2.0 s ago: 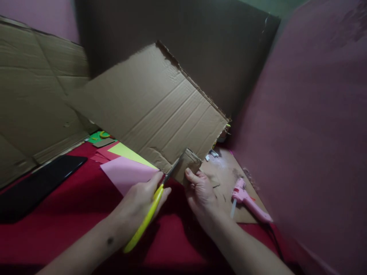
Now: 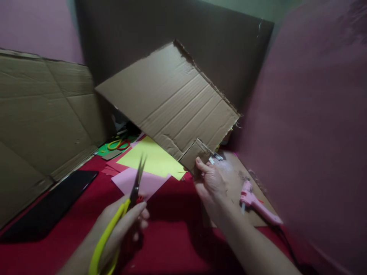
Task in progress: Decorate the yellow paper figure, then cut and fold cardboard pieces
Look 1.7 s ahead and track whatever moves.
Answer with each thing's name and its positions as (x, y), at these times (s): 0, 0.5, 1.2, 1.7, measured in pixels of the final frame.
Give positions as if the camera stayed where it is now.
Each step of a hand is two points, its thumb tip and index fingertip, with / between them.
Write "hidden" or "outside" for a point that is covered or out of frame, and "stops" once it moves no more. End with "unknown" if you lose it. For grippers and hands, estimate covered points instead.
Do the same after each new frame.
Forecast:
large brown cardboard sheet: (169, 105) (162, 119) (160, 111) (167, 111)
scissors with yellow and red handles: (127, 208) (150, 188) (155, 198) hidden
left hand: (150, 199)/(146, 193) (172, 173)/(167, 173) (177, 177)/(172, 177) unknown
right hand: (195, 158)/(201, 159) (176, 170)/(177, 168) (184, 164)/(186, 156) (188, 160)/(191, 153)

